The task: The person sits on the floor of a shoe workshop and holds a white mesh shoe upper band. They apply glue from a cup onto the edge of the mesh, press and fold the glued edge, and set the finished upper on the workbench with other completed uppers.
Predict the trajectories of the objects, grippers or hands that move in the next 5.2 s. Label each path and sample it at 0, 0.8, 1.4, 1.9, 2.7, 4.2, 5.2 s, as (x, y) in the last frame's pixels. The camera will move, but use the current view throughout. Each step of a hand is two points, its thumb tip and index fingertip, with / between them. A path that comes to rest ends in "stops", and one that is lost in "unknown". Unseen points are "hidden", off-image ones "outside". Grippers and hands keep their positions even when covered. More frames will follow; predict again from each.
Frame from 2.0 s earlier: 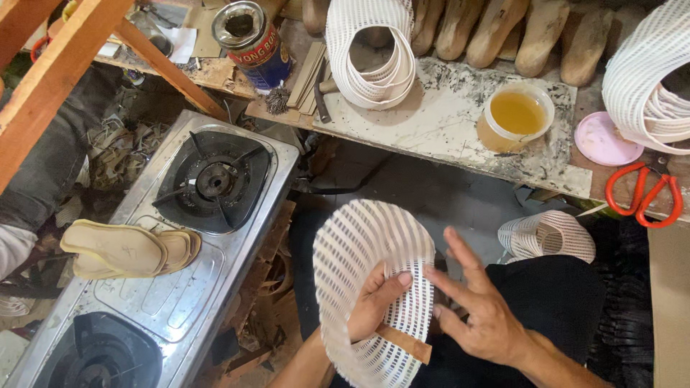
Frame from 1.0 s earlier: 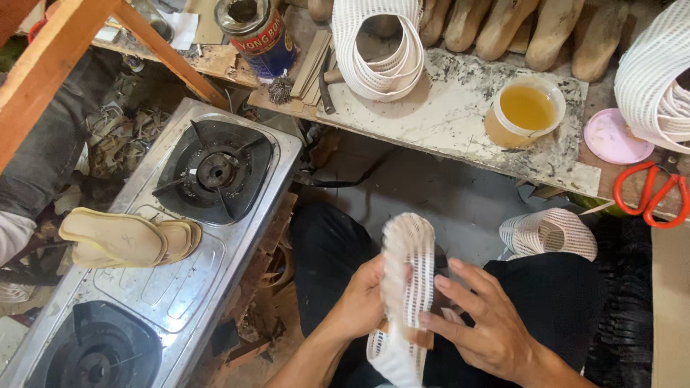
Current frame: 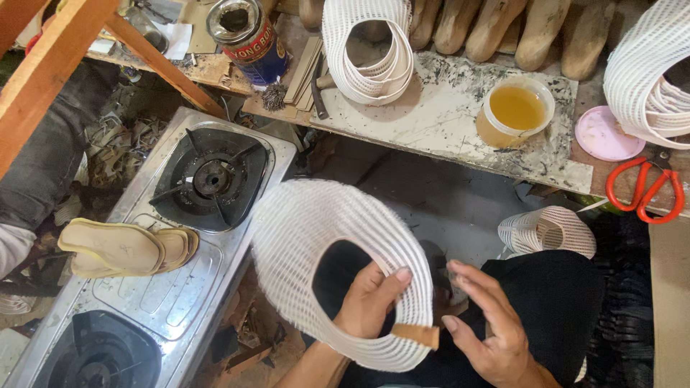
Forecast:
white mesh shoe upper with tan tab: (336, 264) (380, 268) (384, 284) (358, 276) (354, 275) (362, 266) (364, 269)
left hand: (403, 268)/(418, 267) (404, 280)/(411, 271) (416, 308)/(433, 290) (386, 263)/(398, 265) (374, 253)/(380, 265) (363, 248)/(382, 253) (374, 251)/(391, 258)
right hand: (445, 318)/(457, 277) (451, 303)/(458, 267) (443, 307)/(441, 274) (448, 301)/(455, 263) (409, 344)/(440, 276) (436, 321)/(460, 270) (427, 323)/(440, 279)

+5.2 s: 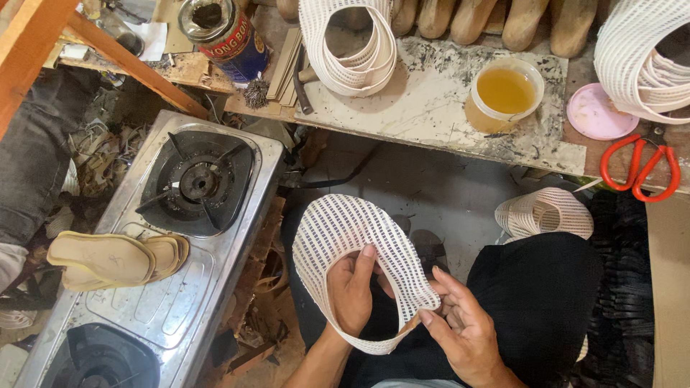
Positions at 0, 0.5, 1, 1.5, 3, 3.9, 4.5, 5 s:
white mesh shoe upper with tan tab: (359, 265) (360, 267) (345, 272) (348, 279) (364, 270) (359, 284) (369, 275) (355, 288)
left hand: (367, 247)/(385, 252) (380, 253)/(391, 253) (359, 242)/(371, 251) (368, 249)/(379, 251) (372, 262)/(382, 257) (400, 266)/(404, 277) (396, 261)/(404, 261) (391, 254)/(401, 259)
right hand: (425, 315)/(436, 270) (425, 318)/(436, 273) (417, 350)/(429, 281) (415, 343)/(438, 275) (443, 322)/(466, 270) (429, 320)/(440, 270) (445, 293)/(442, 261) (419, 347)/(449, 273)

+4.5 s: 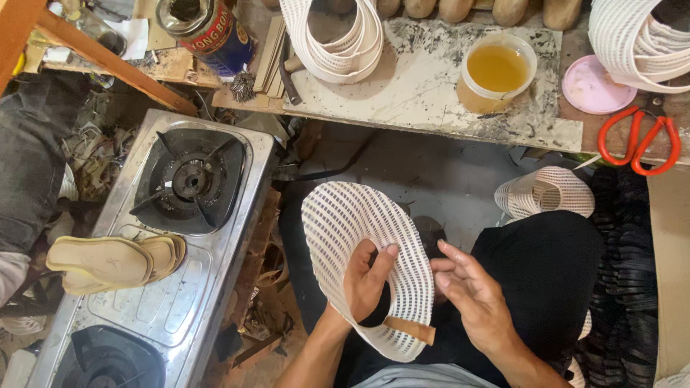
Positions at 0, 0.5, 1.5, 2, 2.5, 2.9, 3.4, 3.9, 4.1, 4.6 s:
white mesh shoe upper with tan tab: (367, 264) (353, 278) (638, 352) (636, 380) (619, 380) outside outside hidden hidden hidden
left hand: (393, 249)/(402, 249) (387, 242)/(398, 246) (418, 269)/(417, 264) (413, 268)/(410, 267) (410, 268)/(405, 263) (408, 265)/(404, 264) (412, 264)/(408, 262) (421, 262)/(419, 253) (407, 225)/(404, 211) (357, 103)/(348, 63)
right hand: (444, 278)/(440, 246) (420, 333)/(448, 258) outside outside outside outside outside (594, 356)/(633, 352) (593, 284)/(623, 270) (461, 242)/(473, 210)

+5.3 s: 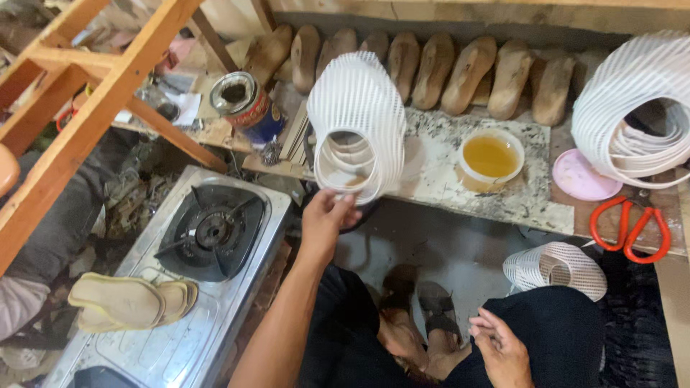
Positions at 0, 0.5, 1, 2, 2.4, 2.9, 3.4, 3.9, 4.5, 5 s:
white mesh shoe upper with tan tab: (356, 121) (350, 106) (310, 105) (184, 214) (272, 331) (317, 320) (313, 339) (346, 353) (358, 360) (308, 341)
stack of white mesh shoe uppers: (357, 131) (353, 114) (348, 126) (343, 104) stops
left hand: (349, 197)/(348, 191) (355, 176)/(350, 169) (284, 161)/(283, 154) (239, 279)/(239, 262) (311, 323)/(303, 310) (327, 307)/(331, 295) (369, 301)/(377, 294) (399, 301)/(411, 304) (393, 315)/(399, 311) (331, 312)/(339, 295)
right hand: (464, 314)/(471, 288) (454, 323)/(459, 298) (450, 327)/(454, 304) (363, 201)/(357, 167) (467, 181)/(475, 160) (480, 186)/(492, 160) (449, 310)/(441, 287) (445, 342)/(421, 317) (446, 346)/(418, 332) (469, 364)/(462, 343)

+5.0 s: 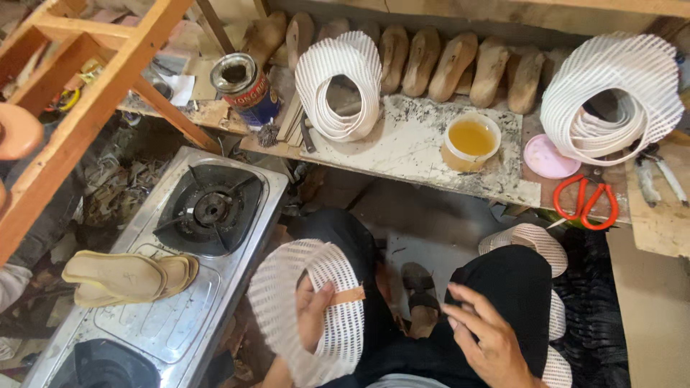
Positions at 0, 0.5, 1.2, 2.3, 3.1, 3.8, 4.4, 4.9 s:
white mesh shoe upper with tan tab: (307, 307) (307, 301) (310, 240) (379, 247) (368, 237) (382, 249) (382, 253) (388, 244)
left hand: (327, 283)/(333, 268) (349, 278)/(356, 274) (362, 237)/(373, 237) (401, 200)/(414, 201) (368, 199)/(374, 190) (390, 207)/(402, 206) (387, 213)/(399, 211) (397, 206)/(409, 203)
right hand: (452, 323)/(445, 305) (449, 313)/(443, 291) (462, 163)/(472, 141) (445, 244)/(428, 218) (458, 168)/(472, 136) (434, 231)/(416, 205) (447, 227)/(427, 205) (425, 229)/(428, 189)

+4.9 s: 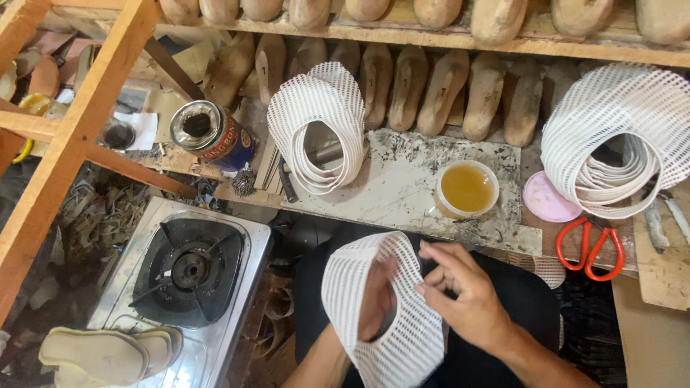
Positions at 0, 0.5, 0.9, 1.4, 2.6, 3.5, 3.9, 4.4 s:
white mesh shoe upper with tan tab: (383, 307) (355, 308) (363, 304) (369, 309) (368, 274) (367, 282) (364, 283) (358, 299)
left hand: (390, 263)/(403, 257) (384, 279)/(394, 284) (391, 271)/(404, 275) (397, 278)/(410, 282) (393, 248)/(405, 258) (398, 255)/(413, 263) (388, 246)/(406, 253) (395, 277)/(411, 273)
right hand: (421, 290)/(422, 246) (461, 218)/(469, 189) (437, 296)/(431, 265) (437, 299)/(417, 280) (456, 221)/(465, 193) (455, 279)/(436, 270) (443, 292)/(439, 254) (454, 215)/(465, 191)

